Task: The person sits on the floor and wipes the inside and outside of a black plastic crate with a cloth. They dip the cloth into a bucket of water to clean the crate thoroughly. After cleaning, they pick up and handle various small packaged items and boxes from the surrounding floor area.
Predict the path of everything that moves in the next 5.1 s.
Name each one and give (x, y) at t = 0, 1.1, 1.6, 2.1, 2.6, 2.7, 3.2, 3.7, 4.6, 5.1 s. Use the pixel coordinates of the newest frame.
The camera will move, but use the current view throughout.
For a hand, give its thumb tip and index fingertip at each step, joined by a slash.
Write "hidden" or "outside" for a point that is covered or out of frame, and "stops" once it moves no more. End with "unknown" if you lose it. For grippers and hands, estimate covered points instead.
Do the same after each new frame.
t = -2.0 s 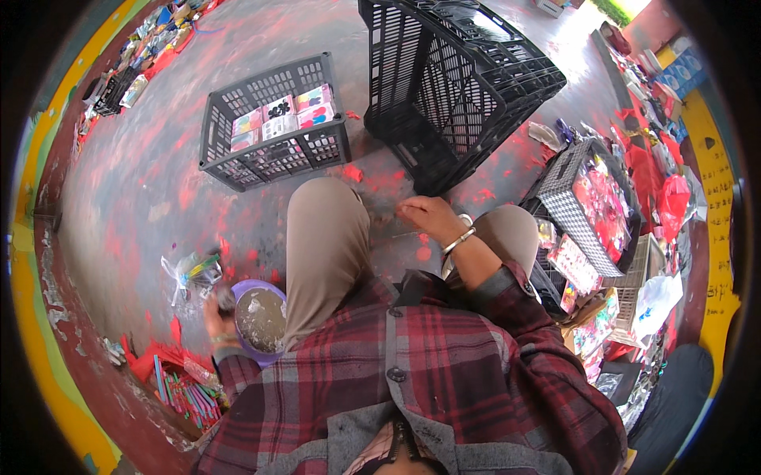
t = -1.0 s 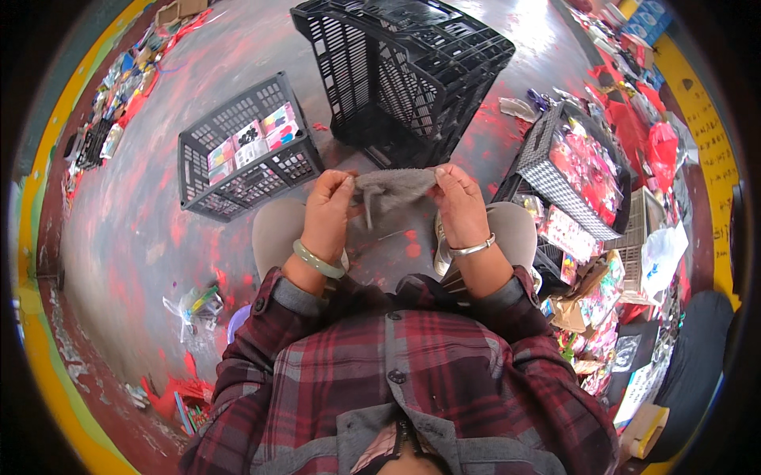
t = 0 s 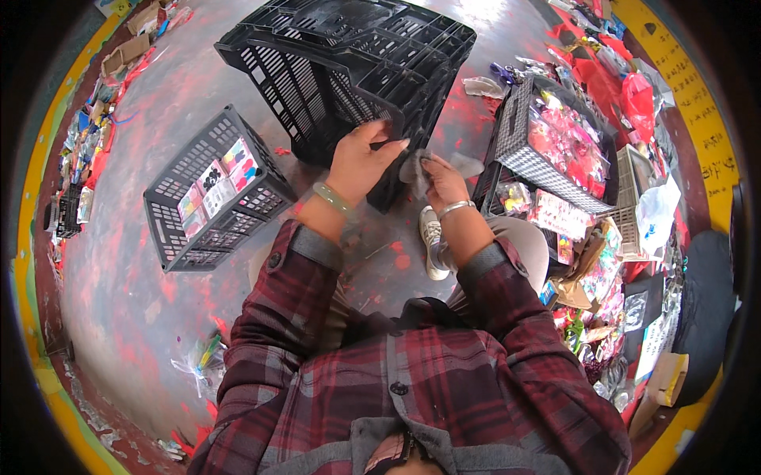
gray cleaning cloth: (419, 172) (399, 175) (404, 185) (415, 149) (413, 159) (412, 162) (414, 155) (396, 179) (449, 111) (480, 63)
large black plastic crate: (354, 93) (361, 82) (359, 80) (358, 83) (369, 78) (363, 80) (363, 80) (359, 79) (362, 69) (384, 68)
left hand: (402, 145)/(393, 131) (396, 143)/(396, 135) (397, 143)/(389, 142) (401, 142)/(392, 143) (396, 142)/(387, 143) (396, 140)/(388, 141) (394, 145)/(381, 148) (400, 140)/(380, 150) (282, 120)/(293, 117) (281, 139)/(280, 140)
right hand: (424, 160)/(420, 153) (402, 155)/(408, 155) (422, 160)/(420, 161) (418, 134)/(422, 137) (419, 131)/(422, 133) (423, 138)/(424, 141) (416, 131)/(419, 133) (400, 160)/(397, 162) (447, 33)/(458, 27) (476, 22)/(481, 6)

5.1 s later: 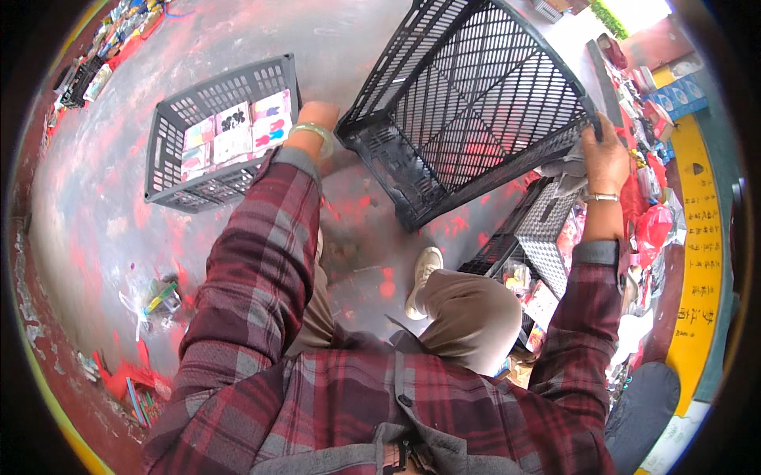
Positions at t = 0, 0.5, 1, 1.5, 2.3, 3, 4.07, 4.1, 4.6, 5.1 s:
gray cleaning cloth: (568, 163) (550, 155) (573, 154) (556, 169) (525, 148) (309, 164) (323, 161) (320, 158) (322, 164) (333, 195)
large black plastic crate: (470, 104) (461, 99) (475, 119) (435, 144) (410, 177) (404, 182) stops
left hand: (330, 118)/(328, 119) (356, 161)/(352, 160) (368, 176)/(373, 186) (340, 202)/(334, 203) (325, 214)/(314, 215) (311, 153)/(318, 150) (324, 176)/(328, 173) stops
right hand: (590, 127)/(600, 114) (577, 73)/(586, 62) (599, 78)/(609, 80) (580, 135)/(579, 136) (540, 115)/(528, 110) (313, 179)/(312, 179) (316, 189)/(307, 171) (316, 191)/(308, 171) (324, 196)/(309, 185) (336, 199)/(326, 187)

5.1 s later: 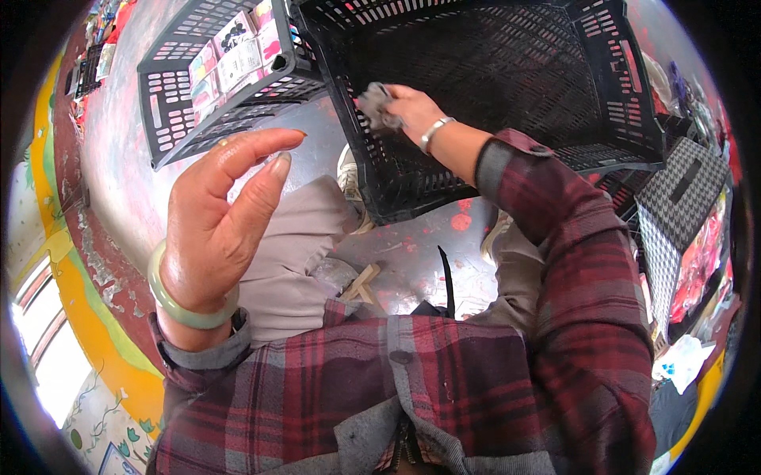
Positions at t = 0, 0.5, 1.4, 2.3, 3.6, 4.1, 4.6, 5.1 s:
gray cleaning cloth: (377, 107) (372, 114) (424, 160) (392, 126) (574, 158) (622, 157) (652, 140) (630, 82)
left hand: (277, 167)/(290, 140) (261, 161)/(287, 136) (264, 177)/(295, 148) (301, 156)/(320, 130) (310, 169)/(334, 145) (329, 170)/(354, 149) (340, 190)/(362, 162) (322, 211)/(342, 160)
right hand: (382, 114)/(366, 97) (373, 121)/(370, 111) (441, 175)/(435, 172) (352, 167)/(347, 160) (568, 175)/(560, 159) (617, 175)/(616, 156) (673, 130)/(659, 114) (640, 84)/(643, 78)

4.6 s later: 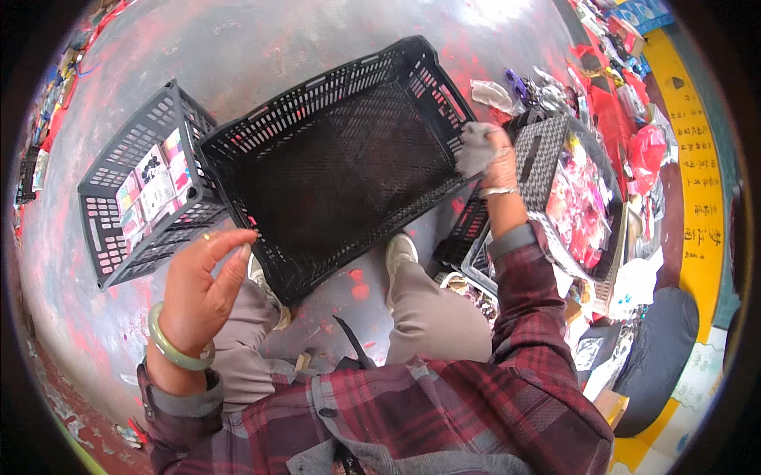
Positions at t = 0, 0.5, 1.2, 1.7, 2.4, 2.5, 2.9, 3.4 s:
gray cleaning cloth: (474, 150) (458, 115) (402, 37) (278, 100) (351, 62) (294, 94) (208, 141) (199, 145)
left hand: (240, 255)/(249, 241) (234, 270)/(239, 241) (228, 270)/(236, 243) (241, 284)/(243, 257) (226, 288)/(227, 257) (228, 290)/(228, 259) (236, 284)/(237, 256) (245, 283)/(247, 255)
right hand: (488, 130)/(474, 127) (466, 111)/(469, 105) (396, 48)/(391, 41) (267, 121)/(253, 113) (337, 75)/(331, 72) (298, 94)/(291, 92) (211, 159)/(197, 147) (212, 171)/(200, 162)

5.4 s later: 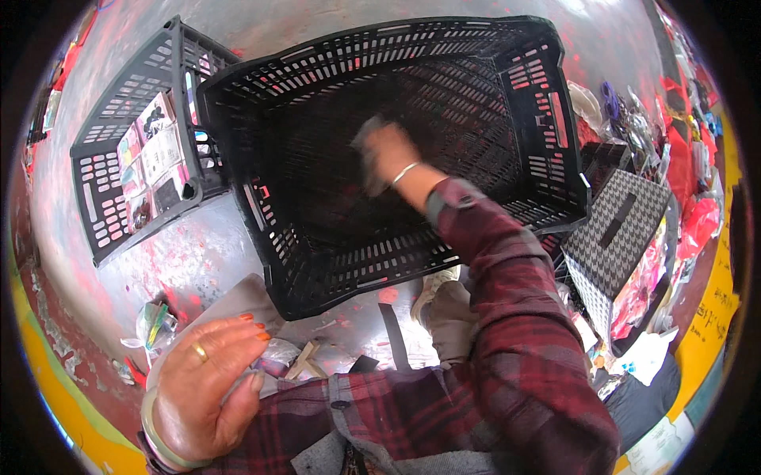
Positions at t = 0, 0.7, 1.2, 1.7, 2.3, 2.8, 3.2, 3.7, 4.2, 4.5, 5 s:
gray cleaning cloth: (371, 148) (375, 158) (496, 183) (328, 226) (501, 170) (322, 124) (363, 210) (360, 226) (451, 165) (465, 110) (473, 71)
left hand: (244, 381)/(259, 343) (244, 407)/(258, 375) (229, 409)/(242, 375) (249, 420)/(258, 387) (242, 412)/(250, 377) (262, 420)/(268, 390) outside outside outside outside (309, 446)/(335, 411)
right hand: (380, 153)/(375, 143) (380, 176)/(383, 172) (501, 167)/(498, 158) (334, 237)/(336, 227) (502, 160)/(504, 156) (325, 142)/(324, 128) (381, 214)/(373, 207) (369, 234)/(367, 232) (460, 175)/(458, 171) (459, 117)/(462, 113) (467, 76)/(469, 63)

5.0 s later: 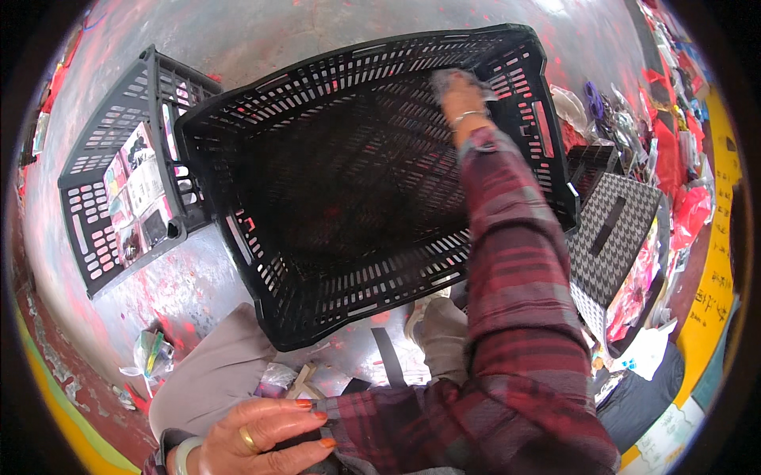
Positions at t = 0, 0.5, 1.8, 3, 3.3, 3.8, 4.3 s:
gray cleaning cloth: (457, 84) (507, 201) (296, 192) (311, 140) (352, 118) (483, 110) (471, 95)
left hand: outside/(327, 446) outside/(327, 452) outside/(307, 461) outside/(313, 462) (307, 461)/(319, 438) (306, 437)/(320, 410) (311, 427)/(318, 399)
right hand: (450, 91)/(452, 76) (507, 186)/(508, 180) (294, 177)/(292, 173) (292, 165)/(279, 158) (336, 144)/(321, 130) (452, 111)/(453, 94) (490, 87)/(485, 81)

